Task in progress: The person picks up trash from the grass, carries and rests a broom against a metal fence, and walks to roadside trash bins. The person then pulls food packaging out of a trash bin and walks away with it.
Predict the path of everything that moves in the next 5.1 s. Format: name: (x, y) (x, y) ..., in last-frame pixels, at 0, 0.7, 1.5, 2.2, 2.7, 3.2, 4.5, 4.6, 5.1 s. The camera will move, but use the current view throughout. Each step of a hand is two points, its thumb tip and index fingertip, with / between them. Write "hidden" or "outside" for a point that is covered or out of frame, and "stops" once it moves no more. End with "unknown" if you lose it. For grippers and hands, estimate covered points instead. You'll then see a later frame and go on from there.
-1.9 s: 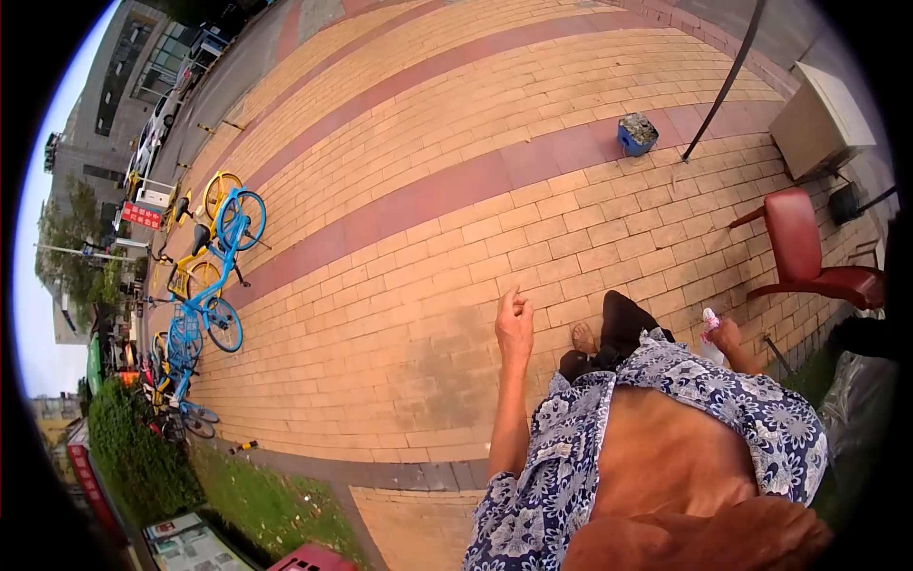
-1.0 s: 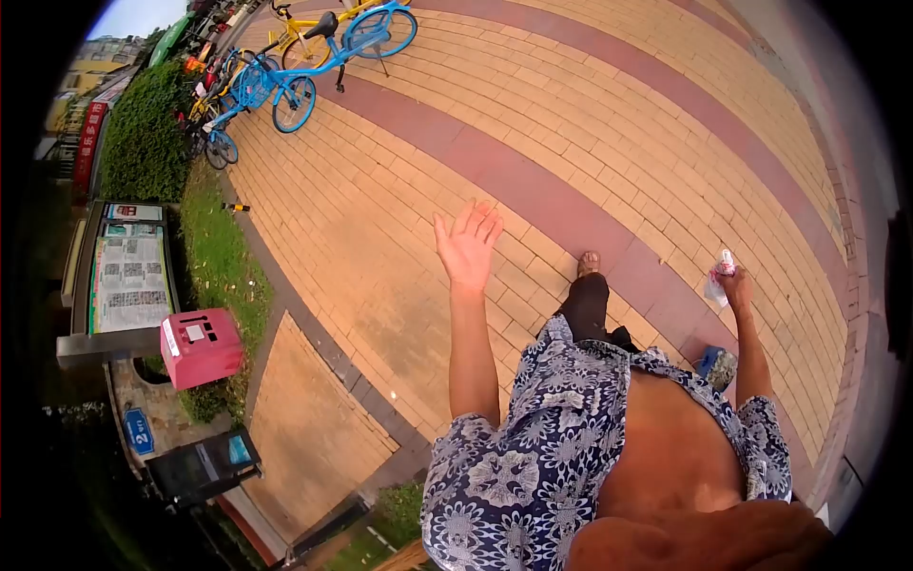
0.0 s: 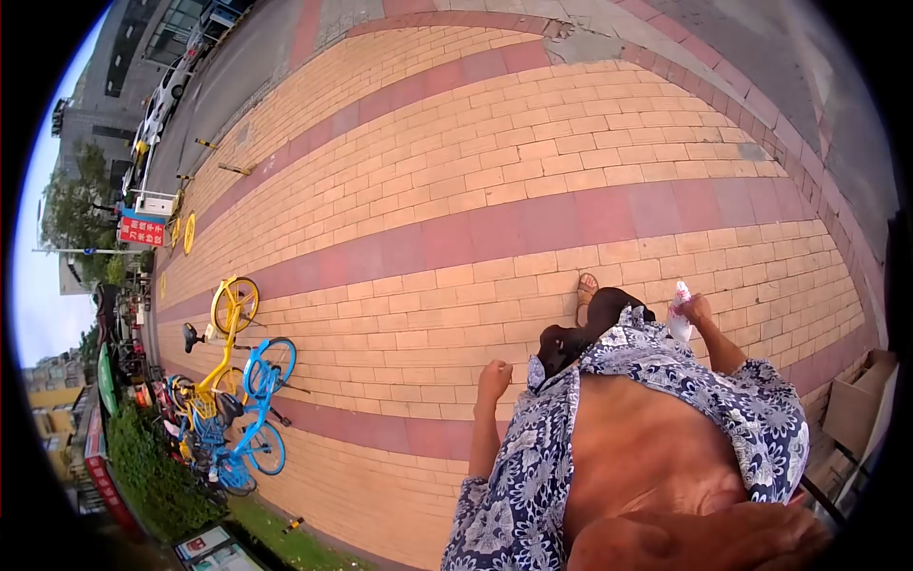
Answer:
crumpled white and pink wrapper: (680, 310) (589, 77) outside outside outside outside outside outside outside
left hand: (511, 364)/(506, 366) (426, 102)/(428, 109) (404, 24)/(403, 27) outside outside outside outside outside outside
right hand: (675, 309)/(686, 310) (581, 83)/(591, 86) outside outside outside outside outside outside outside

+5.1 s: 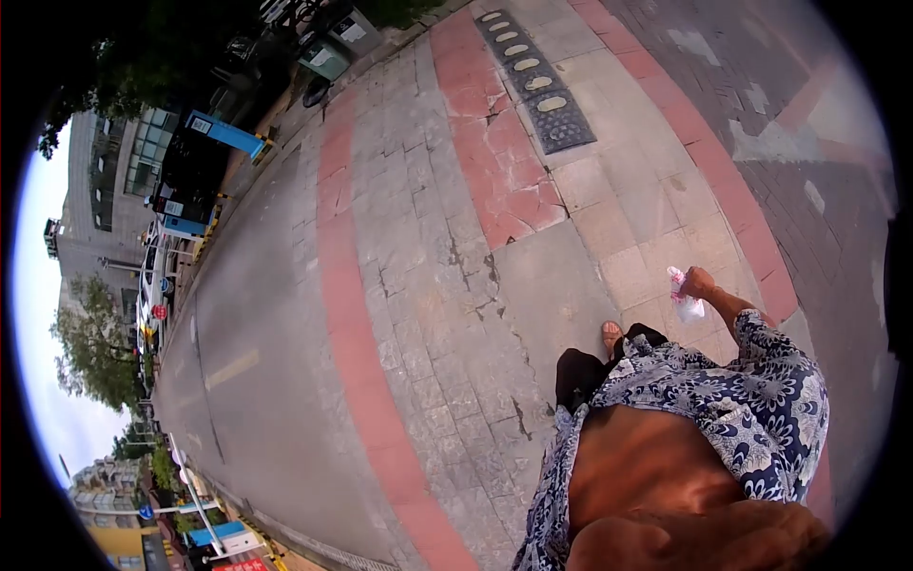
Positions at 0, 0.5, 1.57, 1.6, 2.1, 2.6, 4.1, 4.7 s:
crumpled white and pink wrapper: (683, 293) (574, 176) (412, 51) (412, 51) (410, 58) (391, 35) (334, 13) hidden
left hand: (540, 430)/(542, 433) (457, 324)/(457, 329) (357, 149)/(358, 151) (357, 147)/(358, 149) (327, 98)/(329, 100) (337, 83)/(334, 86) (317, 57)/(318, 58) (307, 59)/(309, 60)
right hand: (677, 297)/(688, 288) (568, 181)/(580, 174) (408, 51)/(416, 46) (408, 51)/(416, 46) (404, 61)/(413, 59) (388, 35)/(394, 32) (341, 6)/(340, 3) (318, 24)/(319, 25)

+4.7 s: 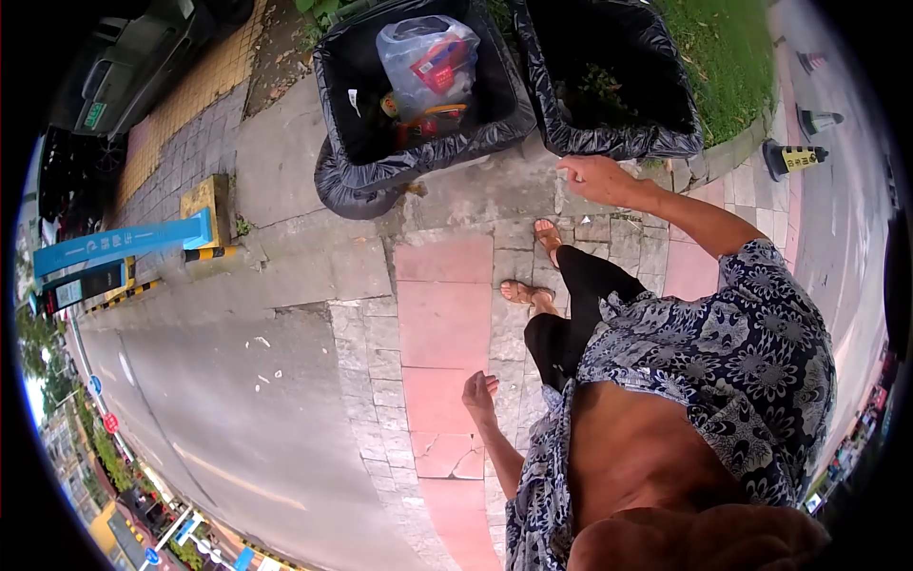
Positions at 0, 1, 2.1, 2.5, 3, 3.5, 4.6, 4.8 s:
red and white printed card: (516, 142) (516, 142) (523, 121) (517, 195) (551, 80) (538, 31) hidden hidden
left hand: (481, 375)/(484, 372) (497, 321)/(497, 317) (498, 314)/(491, 306) (503, 309)/(502, 307) (487, 346)/(484, 348) (461, 372)/(464, 373) (488, 346)/(498, 351) (484, 347)/(492, 351)
right hand: (572, 184)/(561, 168) (520, 225)/(526, 222) (503, 130)/(507, 121) (510, 213)/(515, 205) (565, 113)/(567, 91) (384, 114)/(381, 114) (409, 110)/(407, 104) (400, 106)/(395, 99)

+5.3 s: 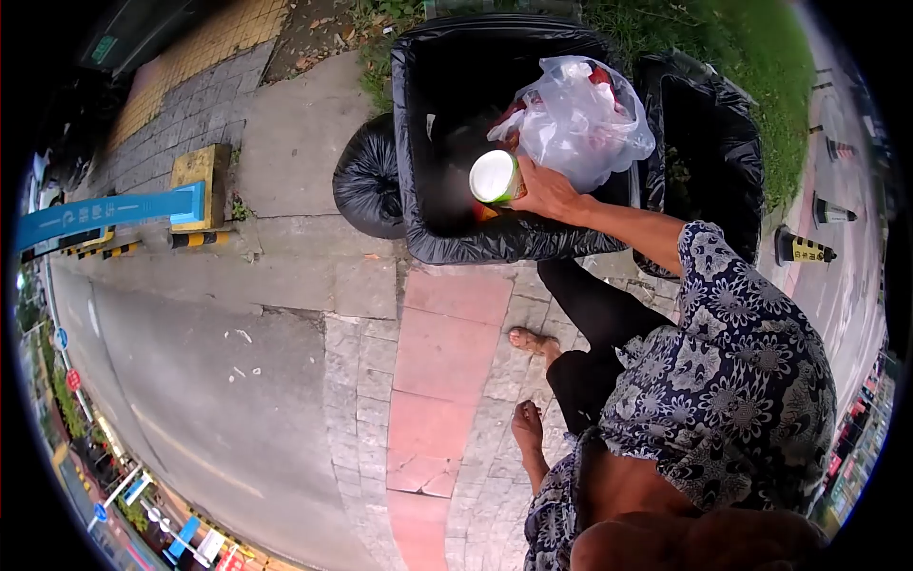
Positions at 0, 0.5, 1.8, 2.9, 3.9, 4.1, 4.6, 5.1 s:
green instant noodle cup: (496, 178) (567, 60) (554, 199) (622, 160) (545, 203) (535, 193) (491, 204) (432, 522)
translucent plastic bag of rubbish: (578, 123) (529, 136) (487, 136) stops
left hand: (530, 402)/(531, 402) (522, 424)/(525, 424) (518, 433)/(519, 433) (509, 379)/(505, 377) (547, 209)/(539, 174) (534, 192)/(522, 178) (488, 205)/(469, 210) (436, 533)/(430, 525)
right hand: (513, 202)/(525, 172) (570, 81)/(601, 59) (579, 222)/(577, 187) (664, 152)/(623, 149) (559, 198)/(556, 194) (542, 187)/(534, 181) (511, 202)/(492, 191) (459, 546)/(447, 529)

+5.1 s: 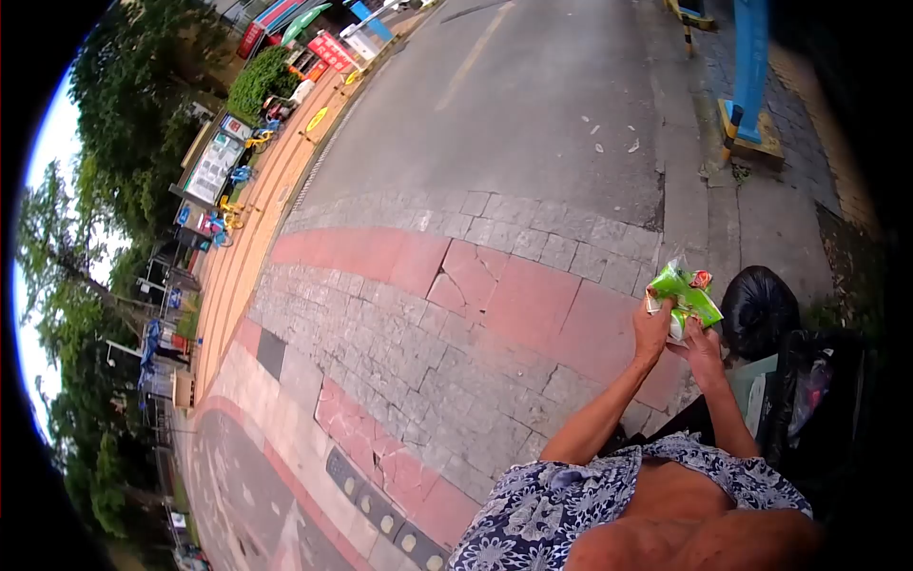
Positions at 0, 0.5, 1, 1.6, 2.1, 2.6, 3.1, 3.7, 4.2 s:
green instant noodle cup: (682, 298) (459, 336) (378, 292) (307, 307) (354, 270) (288, 280) (281, 276) (270, 268) (241, 265)
left hand: (670, 299)/(670, 295) (455, 346)/(464, 345) (375, 298)/(381, 299) (306, 313)/(314, 316) (290, 324)/(295, 326) (299, 360)/(302, 363) (279, 354)/(281, 354) (245, 331)/(247, 331) (245, 319)/(246, 321)
right hand: (692, 321)/(682, 312) (468, 350)/(470, 342) (384, 298)/(386, 296) (308, 307)/(313, 308) (351, 270)/(357, 269) (286, 278)/(292, 278) (278, 274)/(283, 273) (268, 268)/(272, 267) (239, 264)/(243, 264)

